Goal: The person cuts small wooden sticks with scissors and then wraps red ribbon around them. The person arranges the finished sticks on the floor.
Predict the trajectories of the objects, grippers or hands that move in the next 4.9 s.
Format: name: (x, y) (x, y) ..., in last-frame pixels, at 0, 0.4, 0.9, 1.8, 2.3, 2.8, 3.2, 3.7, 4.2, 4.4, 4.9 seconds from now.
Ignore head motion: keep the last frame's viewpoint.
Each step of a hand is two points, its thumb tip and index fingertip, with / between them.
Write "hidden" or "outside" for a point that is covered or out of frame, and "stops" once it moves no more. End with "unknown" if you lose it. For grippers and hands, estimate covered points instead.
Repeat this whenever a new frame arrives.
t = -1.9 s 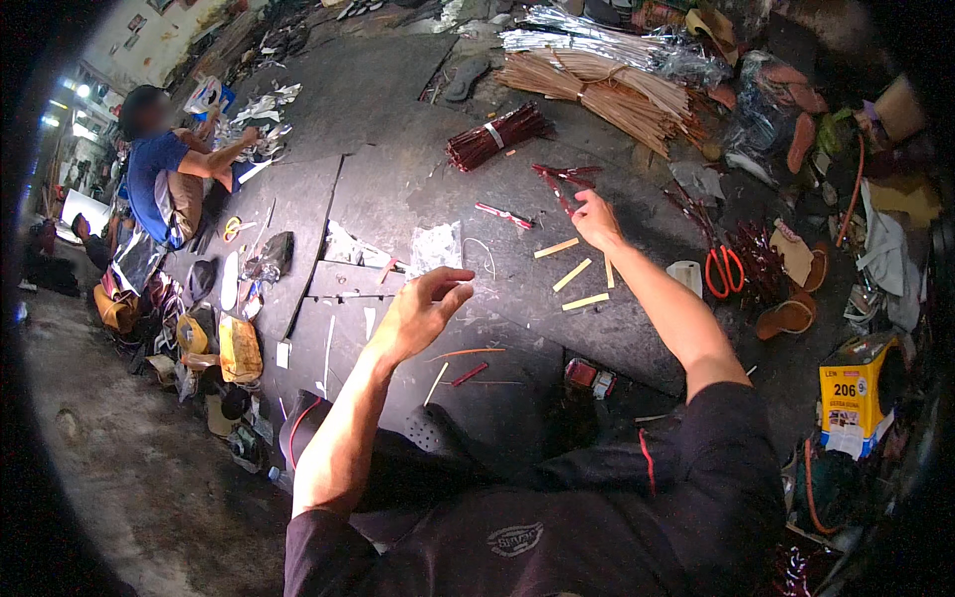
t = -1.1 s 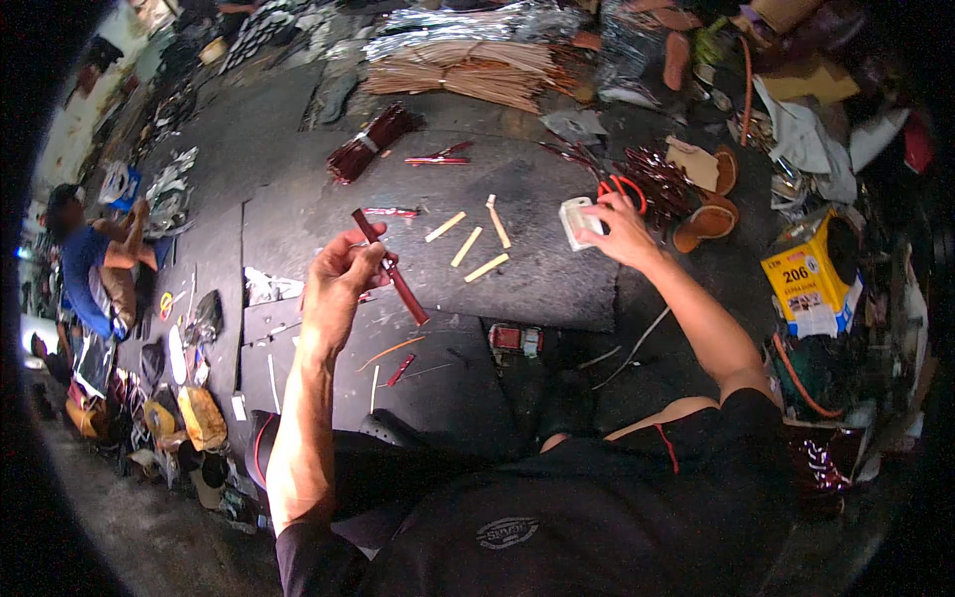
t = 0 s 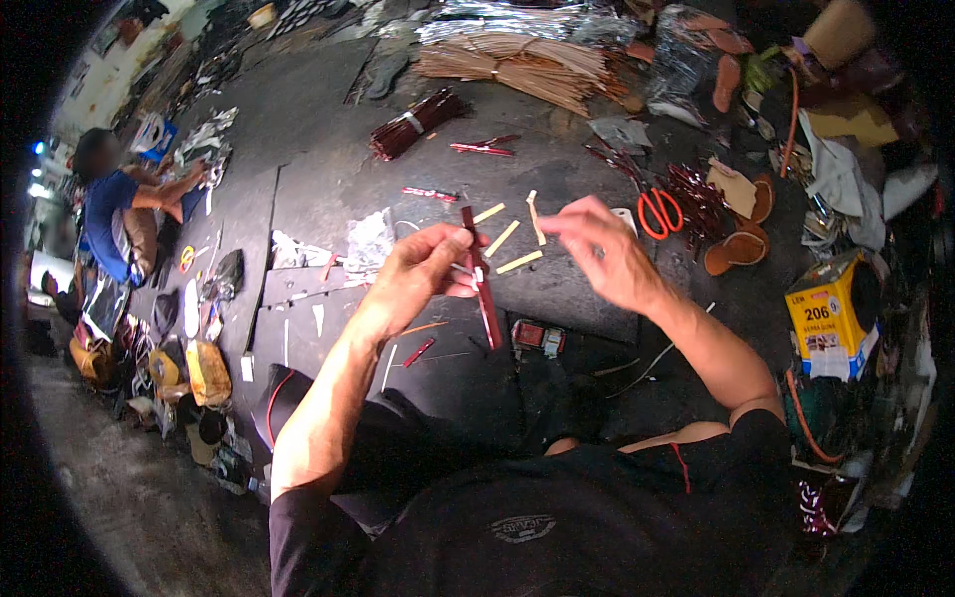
dark red strap with metal ornament: (480, 278) (479, 292) (478, 291) (435, 236) (444, 227) (433, 213) stops
dark red strap with metal ornament: (482, 149) (482, 149) (482, 149) (482, 149) (482, 149) (480, 148) (480, 152) (417, 212) (442, 235) (457, 240) (474, 252)
left hand: (462, 233)/(480, 244) (460, 247)/(482, 261) (462, 243)/(482, 258) (409, 217)/(418, 221) (415, 218)/(419, 220) (404, 252)/(405, 238) (408, 262)/(409, 250) (402, 204)/(413, 201) (421, 209)/(437, 215) (436, 210)/(450, 217) (453, 218)/(469, 228)
right hand: (566, 243)/(546, 228) (513, 286)/(474, 284) (517, 300)/(479, 303) (555, 203)/(535, 188) (555, 206)/(551, 194) (514, 157)/(510, 139) (497, 170)/(498, 147) (477, 249)/(472, 202) (617, 264)/(625, 232) (608, 264)/(618, 233) (603, 255)/(618, 238)

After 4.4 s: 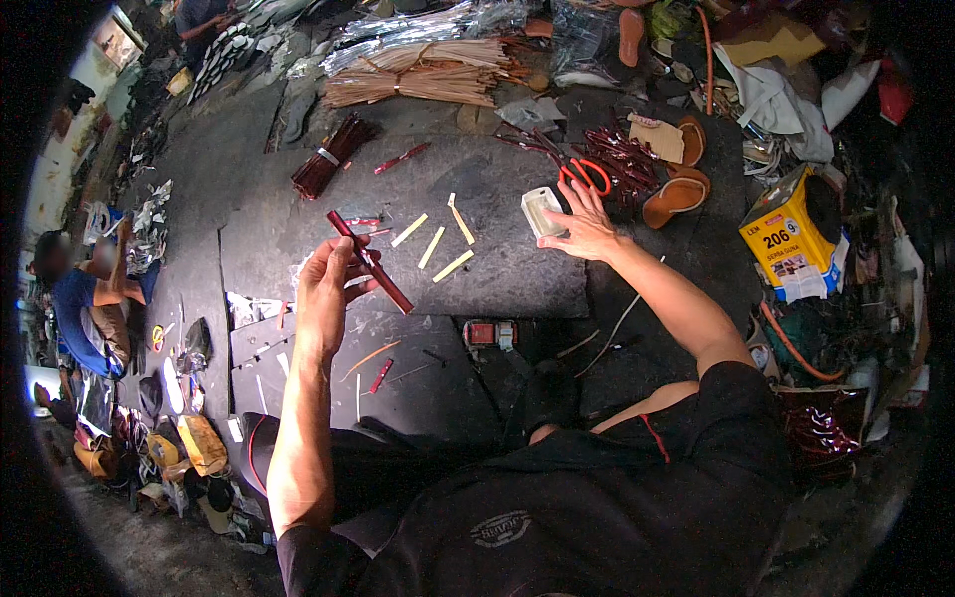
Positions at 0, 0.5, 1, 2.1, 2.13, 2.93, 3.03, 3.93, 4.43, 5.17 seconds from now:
dark red strap with metal ornament: (370, 263) (387, 270) (417, 284) (377, 291) (373, 295) (361, 264) stops
dark red strap with metal ornament: (400, 158) (400, 158) (400, 158) (400, 158) (400, 158) (397, 162) (413, 158) (376, 251) (394, 254) (407, 275)
left hand: (344, 239)/(363, 241) (361, 243)/(384, 247) (405, 251)/(427, 260) (361, 281)/(369, 282) (360, 282)/(367, 284) (356, 341)/(353, 315) (356, 332)/(352, 308) (356, 229)/(374, 234) (372, 230)/(392, 234) (399, 237)/(421, 250)
right hand: (542, 246)/(548, 214) (536, 238)/(549, 218) (462, 274)/(428, 270) (472, 221)/(457, 213) (472, 222)/(458, 215) (426, 166)/(410, 149) (428, 164)/(415, 148) (552, 247)/(555, 214) (541, 246)/(554, 228) (458, 282)/(422, 286)

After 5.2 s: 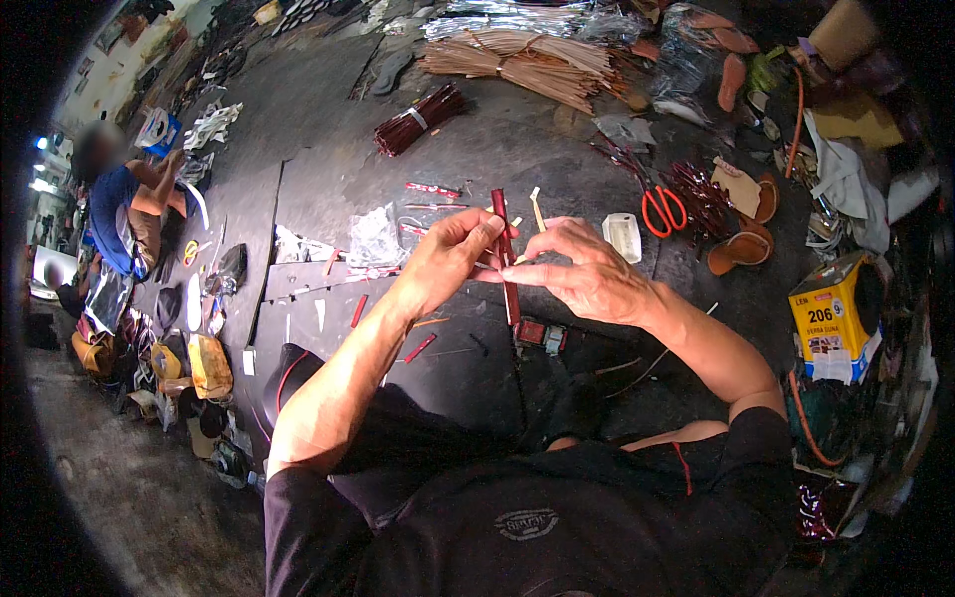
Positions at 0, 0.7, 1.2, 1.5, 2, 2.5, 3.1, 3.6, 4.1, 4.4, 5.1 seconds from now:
dark red strap with metal ornament: (506, 258) (514, 263) (425, 254) stops
left hand: (498, 218)/(512, 236) (511, 227)/(522, 242) (410, 238)/(415, 242) (398, 246)/(390, 250) (397, 230)/(395, 215) (439, 302)/(430, 285) (416, 380)/(413, 359) (447, 361)/(425, 324) (475, 354)/(453, 312) (473, 376)/(450, 340) (348, 341)/(336, 317)
right hand: (542, 278)/(510, 272) (549, 271)/(519, 260) (653, 255)/(651, 225) (713, 347)/(734, 333) (727, 378)/(757, 374) (731, 380)/(746, 378) (733, 372)/(741, 374) (730, 293)/(739, 300) (717, 291)/(728, 299) (726, 302)/(737, 314) (707, 304)/(711, 307)

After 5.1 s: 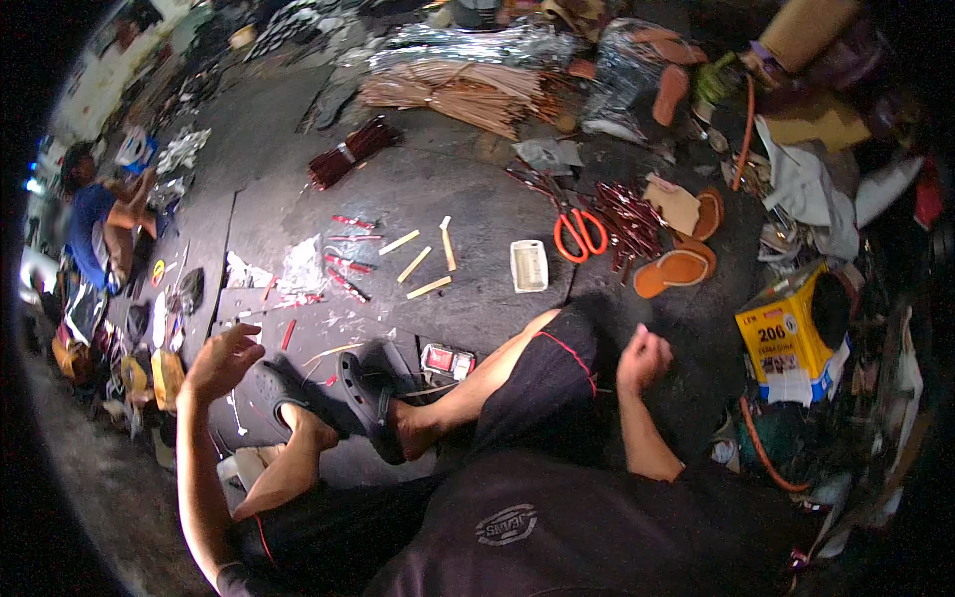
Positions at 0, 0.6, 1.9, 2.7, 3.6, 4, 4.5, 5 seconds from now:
dark red strap with metal ornament: (534, 182) (534, 182) (534, 182) (536, 177) (398, 176) (266, 302) (278, 373) (307, 340)
dark red strap with metal ornament: (298, 300) (298, 300) (298, 300) (298, 300) hidden hidden (314, 293) (318, 301)
left hand: (259, 353)/(253, 332) (307, 373)/(310, 357) (307, 374)/(309, 362) (320, 360)/(320, 345) (276, 311)/(288, 304) (225, 298)/(240, 287) (254, 350)/(265, 351) (280, 313)/(290, 307)
right hand: (639, 331)/(645, 334) (560, 252)/(575, 231) (575, 200)/(589, 177) (552, 192)/(549, 175) (425, 199)/(419, 168) (303, 296)/(289, 265) (334, 290)/(325, 275) (346, 326)/(344, 295)

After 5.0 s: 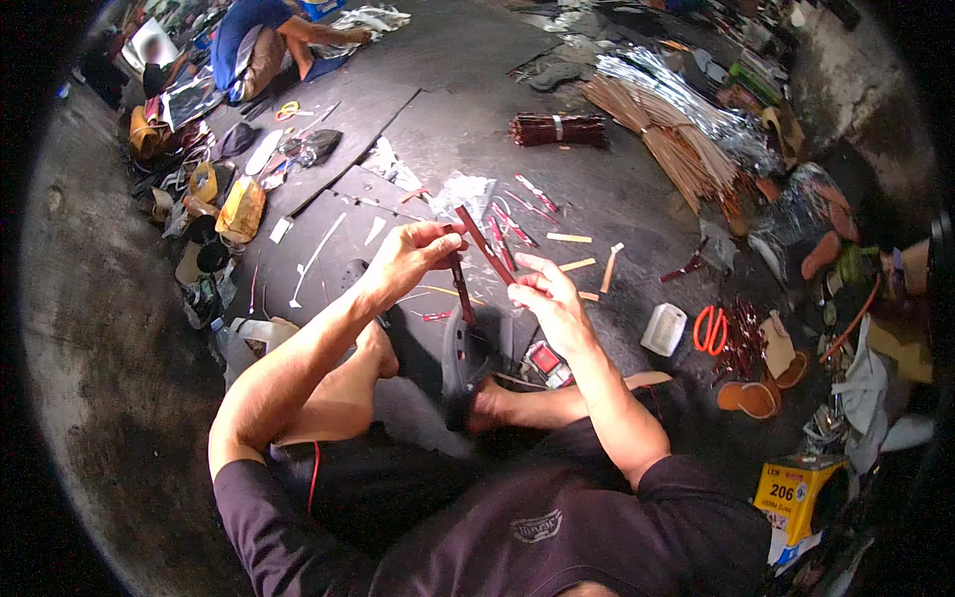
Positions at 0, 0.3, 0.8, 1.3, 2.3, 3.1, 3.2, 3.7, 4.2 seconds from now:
dark red strap with metal ornament: (458, 278) (502, 299) (508, 303) (529, 284) (578, 264) (651, 240) stops
dark red strap with metal ornament: (486, 248) (523, 273) (512, 279) (542, 280) (696, 299) (648, 243) (614, 231) (502, 210) (497, 215)
left hand: (457, 238)/(462, 237) (506, 251)/(508, 260) (508, 260)/(511, 267) (524, 265)/(532, 256) (547, 254)/(550, 260) (641, 227)/(641, 229) (614, 216)/(610, 223) (485, 194)/(487, 201) (477, 200)/(483, 199)
right hand: (513, 290)/(517, 259) (566, 325)/(579, 280) (670, 336)/(678, 319) (587, 322)/(586, 285) (700, 335)/(708, 318) (667, 288)/(673, 264) (643, 279)/(648, 250) (530, 296)/(542, 263) (511, 337)/(513, 332)

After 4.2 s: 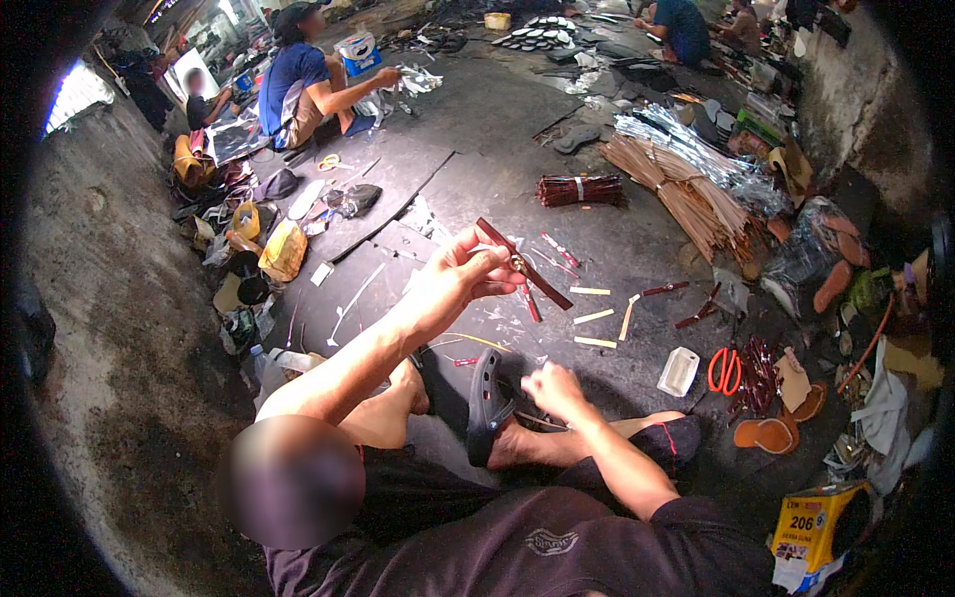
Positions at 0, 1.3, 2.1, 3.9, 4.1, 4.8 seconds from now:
dark red strap with metal ornament: (522, 264) (543, 289) (528, 284) hidden (532, 337) (530, 324)
left hand: (506, 250)/(511, 250) (533, 272)/(545, 273) (530, 278)/(525, 292) (520, 347)/(520, 345) (527, 347)/(527, 349) (537, 334)/(541, 334)
right hand: (535, 381)/(537, 377) (553, 305)/(559, 277) (534, 311)/(547, 276) (529, 359)/(505, 317) (542, 347)/(530, 321) (557, 343)/(540, 316)

